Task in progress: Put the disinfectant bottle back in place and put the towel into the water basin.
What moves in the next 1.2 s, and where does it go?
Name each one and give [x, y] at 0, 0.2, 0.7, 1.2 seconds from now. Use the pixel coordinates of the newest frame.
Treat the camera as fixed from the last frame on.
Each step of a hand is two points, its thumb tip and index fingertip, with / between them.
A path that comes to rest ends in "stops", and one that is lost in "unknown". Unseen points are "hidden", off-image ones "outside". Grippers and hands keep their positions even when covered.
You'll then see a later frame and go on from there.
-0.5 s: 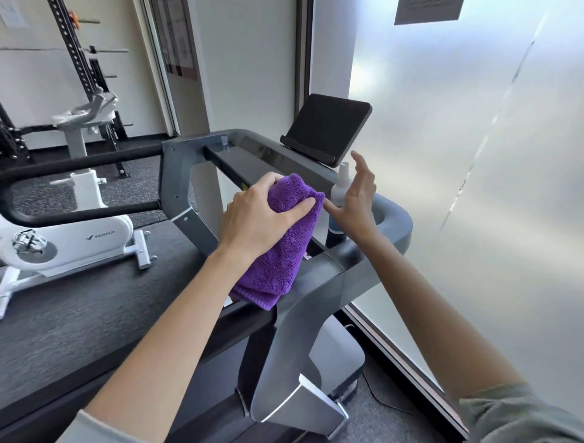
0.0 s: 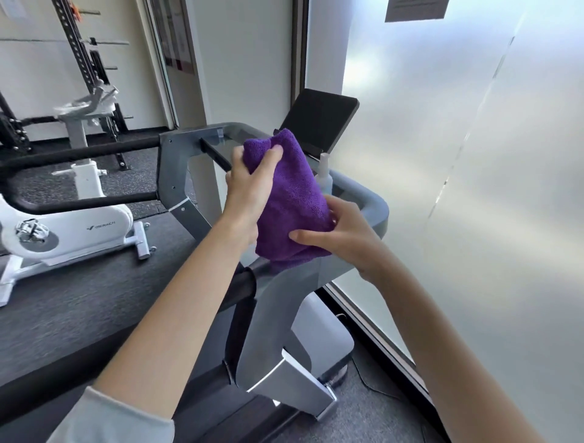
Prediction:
purple towel: [290, 201] [342, 213] [447, 421] outside
left hand: [285, 141]/[271, 143] [330, 174]/[321, 173] [432, 398]/[430, 379] outside
right hand: [290, 237]/[295, 210] [357, 236]/[366, 200] [487, 430]/[507, 414] outside

